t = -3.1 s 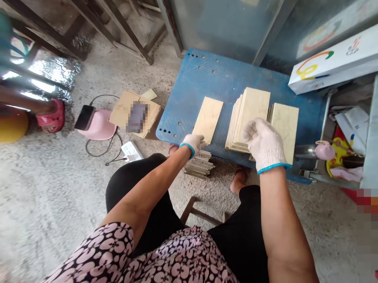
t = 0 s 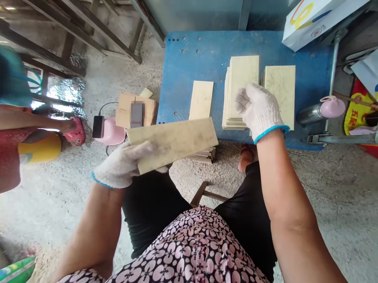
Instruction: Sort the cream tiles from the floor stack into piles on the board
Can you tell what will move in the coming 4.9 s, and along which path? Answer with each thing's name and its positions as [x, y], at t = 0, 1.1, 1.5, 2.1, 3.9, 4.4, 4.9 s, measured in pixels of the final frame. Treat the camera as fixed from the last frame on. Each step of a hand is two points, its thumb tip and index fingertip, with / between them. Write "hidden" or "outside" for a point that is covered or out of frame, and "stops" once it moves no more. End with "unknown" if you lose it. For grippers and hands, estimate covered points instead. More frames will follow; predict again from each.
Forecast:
cream rectangular tile: [172, 144] [199, 94] [202, 97] [211, 97] stops
cream rectangular tile: hidden hidden hidden hidden [203, 166] [197, 131] [192, 98]
left hand: [159, 145]/[165, 134] [193, 108]/[192, 104] [200, 119]/[201, 121] [203, 141]/[202, 143] [198, 172]/[194, 173] unknown
right hand: [247, 79]/[249, 88] [253, 76]/[253, 82] [249, 75]/[250, 84] [255, 67]/[255, 83] [255, 77]/[259, 82] [257, 69]/[258, 82] [261, 73]/[261, 83]

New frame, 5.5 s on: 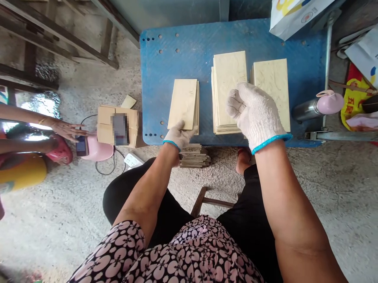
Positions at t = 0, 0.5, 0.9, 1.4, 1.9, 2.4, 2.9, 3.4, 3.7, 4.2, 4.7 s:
left hand: [183, 122]/[183, 117] [194, 133]/[195, 135] [197, 118]/[178, 110] [199, 120]/[175, 105] [200, 121]/[176, 105] [201, 122]/[177, 107] [199, 125]/[177, 107] unknown
right hand: [241, 77]/[243, 89] [242, 74]/[243, 88] [236, 73]/[240, 91] [228, 78]/[235, 90] [227, 80]/[233, 90] [224, 84]/[232, 90] [225, 86]/[233, 92] [231, 88]/[237, 96] [230, 94]/[234, 100] [227, 96]/[230, 103] [226, 98]/[230, 104]

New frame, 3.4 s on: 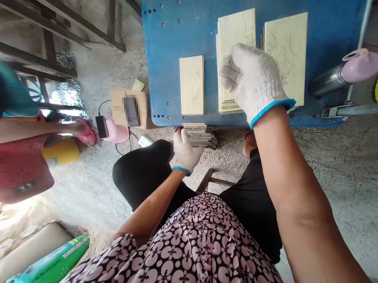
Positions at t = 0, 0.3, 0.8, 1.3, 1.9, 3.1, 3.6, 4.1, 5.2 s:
cream rectangular tile: hidden hidden hidden hidden hidden hidden [178, 83] [184, 77] [195, 84]
right hand: [231, 46]/[238, 55] [230, 55]/[234, 60] [227, 57]/[230, 64] [226, 60]/[229, 66] [225, 60]/[229, 66] [257, 36]/[262, 44] [260, 34]/[265, 47] [252, 28]/[260, 51] [252, 28]/[257, 46]

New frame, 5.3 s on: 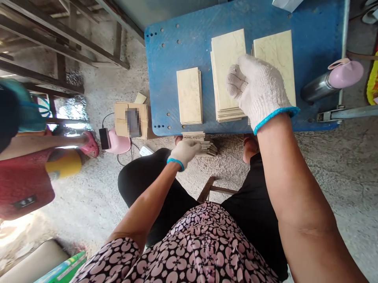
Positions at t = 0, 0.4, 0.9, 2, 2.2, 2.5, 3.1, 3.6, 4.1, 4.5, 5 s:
cream tile with dark speckles: hidden hidden hidden hidden hidden [178, 89] [185, 90] [187, 91] [187, 95] stops
left hand: [202, 147]/[201, 147] [202, 173]/[198, 151] [199, 167]/[198, 159] unknown
right hand: [238, 49]/[245, 61] [241, 54]/[250, 60] [241, 56]/[245, 62] [244, 56]/[248, 59] [244, 57]/[246, 61] [244, 56]/[247, 59] [239, 57]/[241, 62] [232, 56]/[240, 63] [233, 58]/[238, 66] [231, 62]/[235, 67] [228, 64]/[232, 68]

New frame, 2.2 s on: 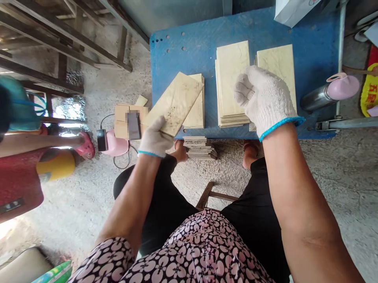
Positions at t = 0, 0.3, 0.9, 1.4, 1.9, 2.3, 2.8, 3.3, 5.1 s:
cream tile with dark speckles: hidden [187, 95] [192, 96] [194, 98] [194, 101] stops
right hand: [250, 68]/[253, 72] [251, 67]/[254, 70] [246, 67]/[248, 72] [239, 67]/[247, 74] [240, 68]/[245, 76] [238, 72]/[242, 77] [235, 73]/[239, 78] [236, 74]/[244, 80] [235, 76]/[239, 81]

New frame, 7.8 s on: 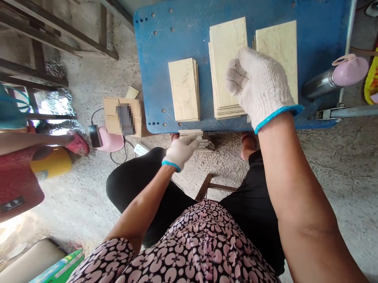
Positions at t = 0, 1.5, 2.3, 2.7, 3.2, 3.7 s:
cream rectangular tile: hidden [201, 159] [158, 107] [177, 87] [185, 88] [185, 87]
left hand: [199, 147]/[197, 141] [198, 165]/[203, 160] [145, 112]/[147, 103] [171, 97]/[170, 92] [188, 115]/[196, 120] [189, 96]/[170, 85]
right hand: [242, 48]/[246, 56] [241, 51]/[245, 58] [246, 48]/[248, 54] [245, 48]/[253, 54] [244, 51]/[250, 55] [242, 52]/[245, 56]

